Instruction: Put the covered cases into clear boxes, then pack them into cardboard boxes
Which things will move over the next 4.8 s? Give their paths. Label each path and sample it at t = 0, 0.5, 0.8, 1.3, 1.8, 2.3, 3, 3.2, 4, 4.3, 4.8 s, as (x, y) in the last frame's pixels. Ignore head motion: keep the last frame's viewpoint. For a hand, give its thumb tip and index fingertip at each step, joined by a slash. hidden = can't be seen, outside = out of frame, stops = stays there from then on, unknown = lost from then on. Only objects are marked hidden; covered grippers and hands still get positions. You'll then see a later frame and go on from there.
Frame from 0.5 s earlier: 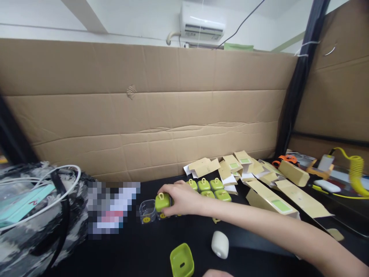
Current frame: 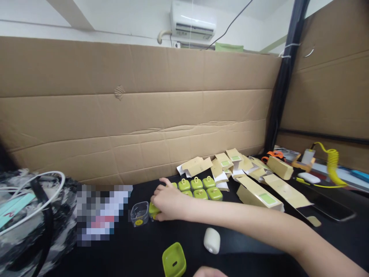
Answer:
green slotted cover: (174, 260) (176, 264) (175, 254) (184, 263) (188, 254) (192, 246) (192, 245) (193, 246) (177, 240) (171, 242) (175, 243)
off-white rounded case: (212, 240) (212, 240) (212, 240) (212, 240) (212, 240) (212, 240) (212, 240) (212, 240) (212, 240) (216, 244) (229, 264)
small yellow loop: hidden hidden hidden (215, 206) (212, 215) (192, 244) hidden hidden (179, 238) (182, 239) (187, 241)
right hand: (149, 218)/(155, 206) (211, 223)/(204, 222) (213, 222)/(208, 220) (219, 214)/(218, 212) (212, 219)/(207, 210) (200, 243)/(195, 251) (202, 246)/(193, 251) (203, 245)/(193, 248) (211, 223)/(201, 220) (222, 238)/(204, 236) outside/(212, 252)

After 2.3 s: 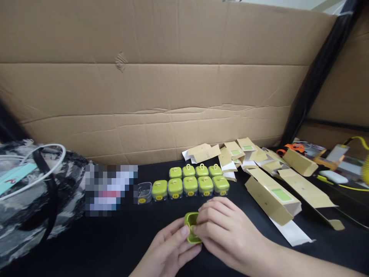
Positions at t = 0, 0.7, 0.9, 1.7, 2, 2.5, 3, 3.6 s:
green slotted cover: (193, 228) (193, 227) (194, 228) (178, 220) (172, 221) (176, 223) (191, 231) (194, 262)
off-white rounded case: (214, 227) (214, 227) (214, 227) (214, 227) (218, 230) (229, 250) (216, 211) (201, 251)
small yellow loop: (193, 229) hidden hidden (180, 222) (183, 223) (188, 225) (193, 228) hidden
left hand: (193, 226)/(200, 217) (194, 226)/(200, 215) (194, 226)/(201, 216) (182, 217)/(188, 209) (187, 215)/(186, 213) (187, 215)/(187, 210) (186, 222)/(195, 215) (192, 242)/(205, 231)
right hand: (202, 230)/(197, 237) (205, 234)/(194, 235) (205, 232)/(194, 233) (216, 212)/(205, 208) (226, 227)/(206, 222) outside/(213, 238) (219, 228)/(212, 207) (205, 259)/(187, 240)

